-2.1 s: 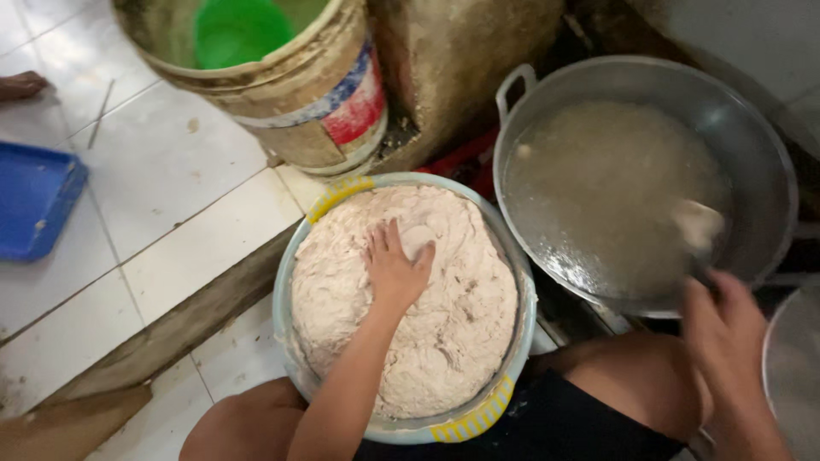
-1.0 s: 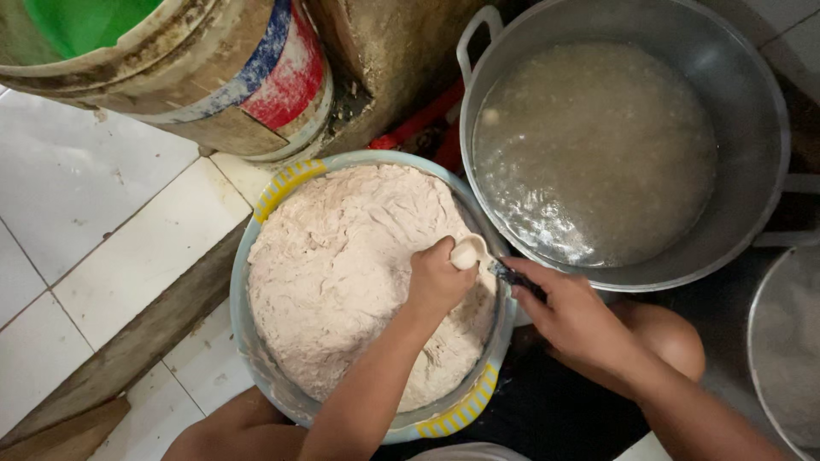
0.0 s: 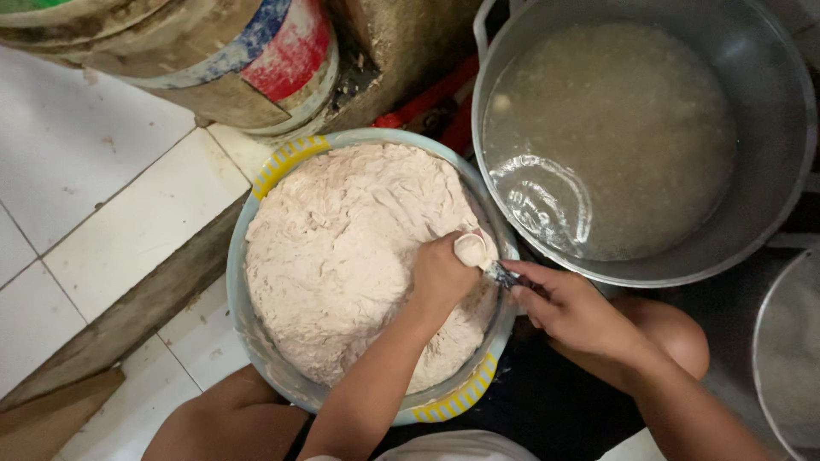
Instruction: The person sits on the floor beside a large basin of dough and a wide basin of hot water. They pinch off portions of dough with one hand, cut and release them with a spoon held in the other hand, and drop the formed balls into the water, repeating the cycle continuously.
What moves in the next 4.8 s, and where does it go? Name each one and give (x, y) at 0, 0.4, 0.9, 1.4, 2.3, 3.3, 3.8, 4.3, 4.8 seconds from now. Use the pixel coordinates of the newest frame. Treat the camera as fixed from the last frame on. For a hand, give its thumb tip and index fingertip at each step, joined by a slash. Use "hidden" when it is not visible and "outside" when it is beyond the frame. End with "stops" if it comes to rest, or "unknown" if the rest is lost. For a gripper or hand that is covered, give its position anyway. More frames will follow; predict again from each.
white spoon with black handle: (496, 270) (567, 215) (502, 248) (529, 231) (505, 267) (563, 210) (577, 188) (582, 188) (590, 195)
left hand: (480, 253)/(472, 243) (485, 254)/(457, 240) (480, 245)/(463, 241) (453, 234)/(408, 208) (484, 252)/(467, 242) (462, 234)/(453, 258) (450, 247)/(445, 251) (449, 249)/(440, 248) (448, 251)/(438, 250)
right hand: (517, 294)/(501, 266) (581, 233)/(577, 203) (523, 278)/(512, 243) (550, 256)/(540, 223) (534, 283)/(517, 254) (574, 232)/(577, 204) (581, 206)/(586, 178) (589, 204)/(591, 179) (598, 206)/(603, 189)

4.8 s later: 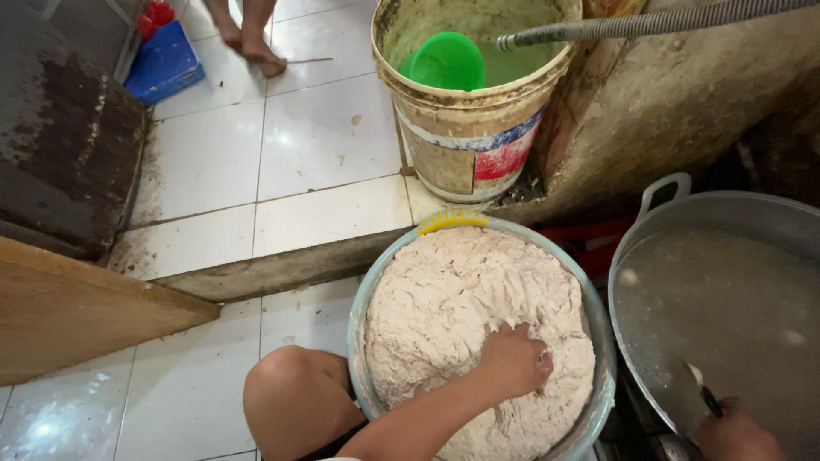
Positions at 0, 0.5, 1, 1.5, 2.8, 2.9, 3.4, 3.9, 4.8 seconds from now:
white spoon with black handle: (706, 393) (666, 377) (589, 401) (677, 406) (597, 415) (610, 410) (700, 399) (598, 414) (669, 406)
small dough ball: hidden hidden (565, 373) (658, 363) hidden hidden hidden hidden hidden
small dough ball: hidden hidden hidden hidden (573, 382) (594, 375) hidden hidden hidden
left hand: (548, 363)/(536, 359) (581, 350)/(563, 356) (575, 380)/(566, 366) (585, 384)/(563, 372) (580, 387)/(569, 372) (582, 386)/(566, 363) (587, 383)/(569, 368) (582, 389)/(570, 370) (592, 382)/(577, 372)
right hand: (713, 408)/(722, 395) (678, 406)/(686, 389) (610, 427)/(595, 399) (676, 425)/(677, 404) (613, 439)/(598, 407) (629, 438)/(614, 407) (693, 423)/(701, 401) (612, 436)/(596, 411) (669, 427)/(676, 409)

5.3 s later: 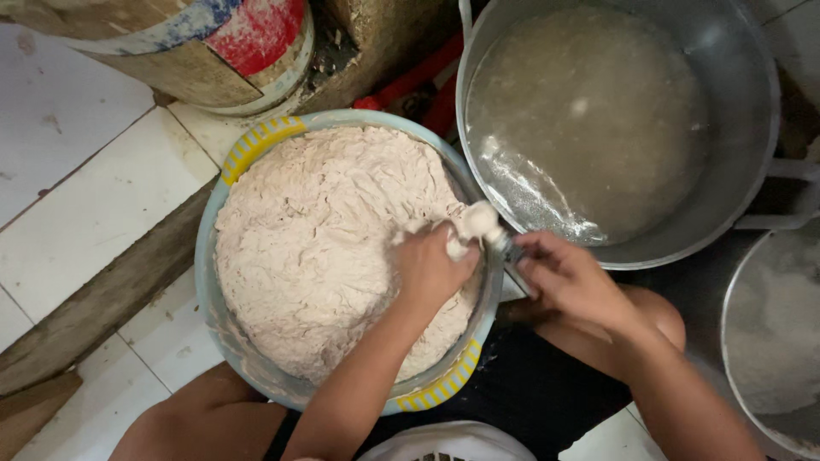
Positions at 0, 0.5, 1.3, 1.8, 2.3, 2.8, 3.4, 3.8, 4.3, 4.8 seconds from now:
white spoon with black handle: (502, 241) (512, 242) (559, 201) (490, 268) (550, 211) (490, 277) (562, 198) (519, 243) (508, 265) (520, 250)
left hand: (473, 249)/(454, 237) (476, 250)/(457, 240) (488, 257)/(468, 252) (474, 250)/(464, 243) (485, 262)/(458, 249) (473, 262)/(462, 245) (458, 222)/(432, 221) (477, 242)/(457, 233) (479, 256)/(460, 242) (482, 254)/(464, 246)
right hand: (524, 265)/(515, 244) (535, 264)/(529, 240) (566, 221)/(570, 195) (511, 291)/(495, 261) (562, 232)/(560, 202) (511, 296)/(493, 272) (574, 221)/(576, 196) (544, 268)/(537, 243) (532, 287)/(519, 258) (543, 275)/(538, 240)

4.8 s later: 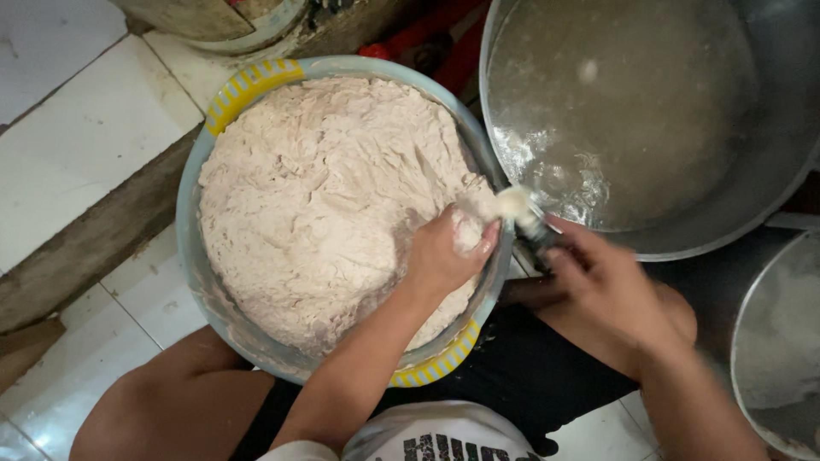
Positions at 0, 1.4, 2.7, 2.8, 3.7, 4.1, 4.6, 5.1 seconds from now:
white spoon with black handle: (533, 227) (538, 227) (562, 214) (575, 199) (492, 265) (591, 178) (503, 261) (575, 190)
left hand: (492, 228)/(472, 218) (491, 235)/(469, 209) (499, 246)/(467, 227) (502, 248)/(469, 232) (423, 187)/(363, 161) (461, 220)/(434, 228) (487, 233)/(470, 226) (491, 240)/(459, 219)
right hand: (555, 255)/(554, 217) (557, 257)/(550, 220) (567, 247)/(566, 211) (582, 226)/(586, 190) (516, 286)/(498, 255) (597, 205)/(602, 172) (525, 289)/(514, 246) (589, 217)/(588, 180)

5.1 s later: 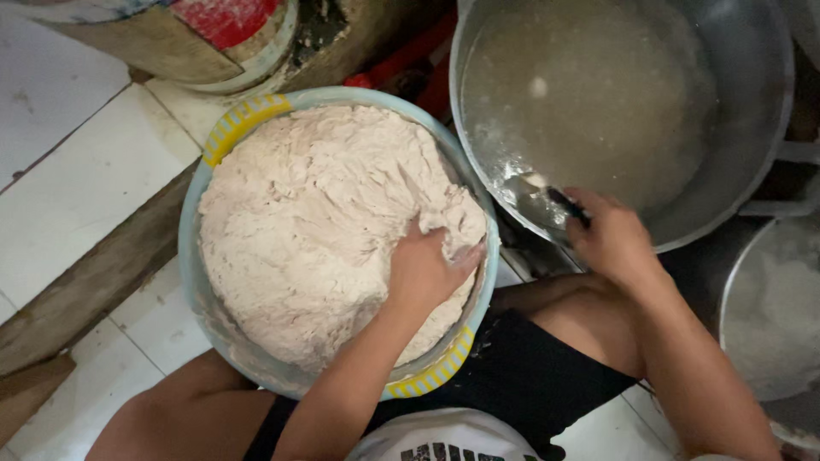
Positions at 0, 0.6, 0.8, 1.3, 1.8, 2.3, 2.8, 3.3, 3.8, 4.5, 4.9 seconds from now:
white spoon with black handle: (555, 196) (488, 268) (515, 223) (551, 175) (514, 227) (524, 224) (504, 243) (548, 205) (494, 255) (562, 176) (507, 245)
left hand: (478, 248)/(447, 231) (468, 254)/(449, 228) (467, 268)/(425, 227) (473, 240)/(432, 199) (476, 226)/(459, 219) (481, 239)/(452, 227) (478, 233)/(462, 222) (490, 245)/(459, 229) (475, 238)/(461, 226) (471, 180)/(441, 171) (476, 231)/(458, 222)
right hand: (570, 220)/(566, 185) (508, 292)/(491, 260) (532, 250)/(523, 216) (556, 198)/(557, 164) (538, 250)/(529, 230) (540, 251)/(529, 217) (526, 267)/(519, 236) (559, 233)/(556, 196) (515, 279)/(500, 249) (568, 201)/(571, 168) (526, 266)/(516, 233)

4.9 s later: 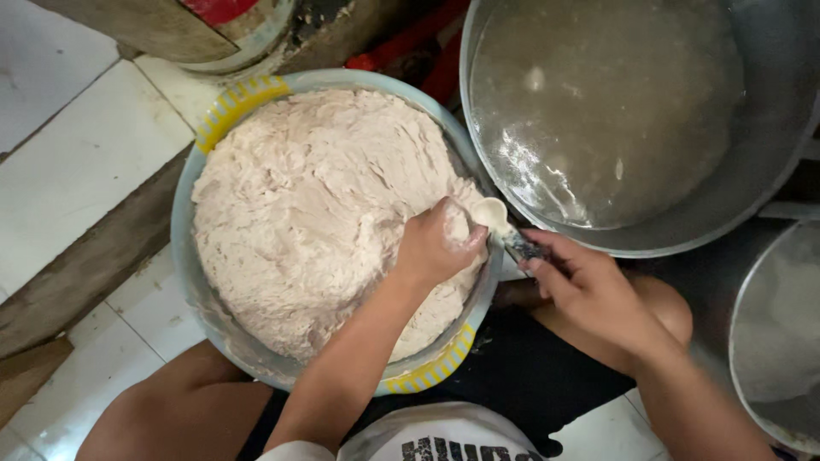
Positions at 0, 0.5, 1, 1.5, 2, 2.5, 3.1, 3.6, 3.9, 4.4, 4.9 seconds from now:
white spoon with black handle: (514, 241) (520, 234) (521, 230) (554, 204) (505, 246) (561, 192) (497, 253) (553, 170) (566, 163) (508, 236) (548, 203)
left hand: (482, 225)/(463, 215) (486, 231)/(458, 208) (489, 228)/(471, 220) (496, 234)/(463, 215) (486, 230)/(466, 224) (495, 242)/(463, 227) (485, 236)/(469, 224) (493, 274)/(456, 225) (493, 227)/(453, 187) (478, 222)/(464, 205) (485, 230)/(449, 213)
right hand: (533, 264)/(524, 229) (541, 262)/(529, 225) (545, 259)/(538, 227) (559, 233)/(555, 199) (526, 272)/(514, 238) (564, 222)/(562, 187) (518, 280)/(505, 246) (563, 199)/(561, 158) (575, 190)/(577, 157) (523, 261)/(513, 230) (552, 231)/(548, 195)

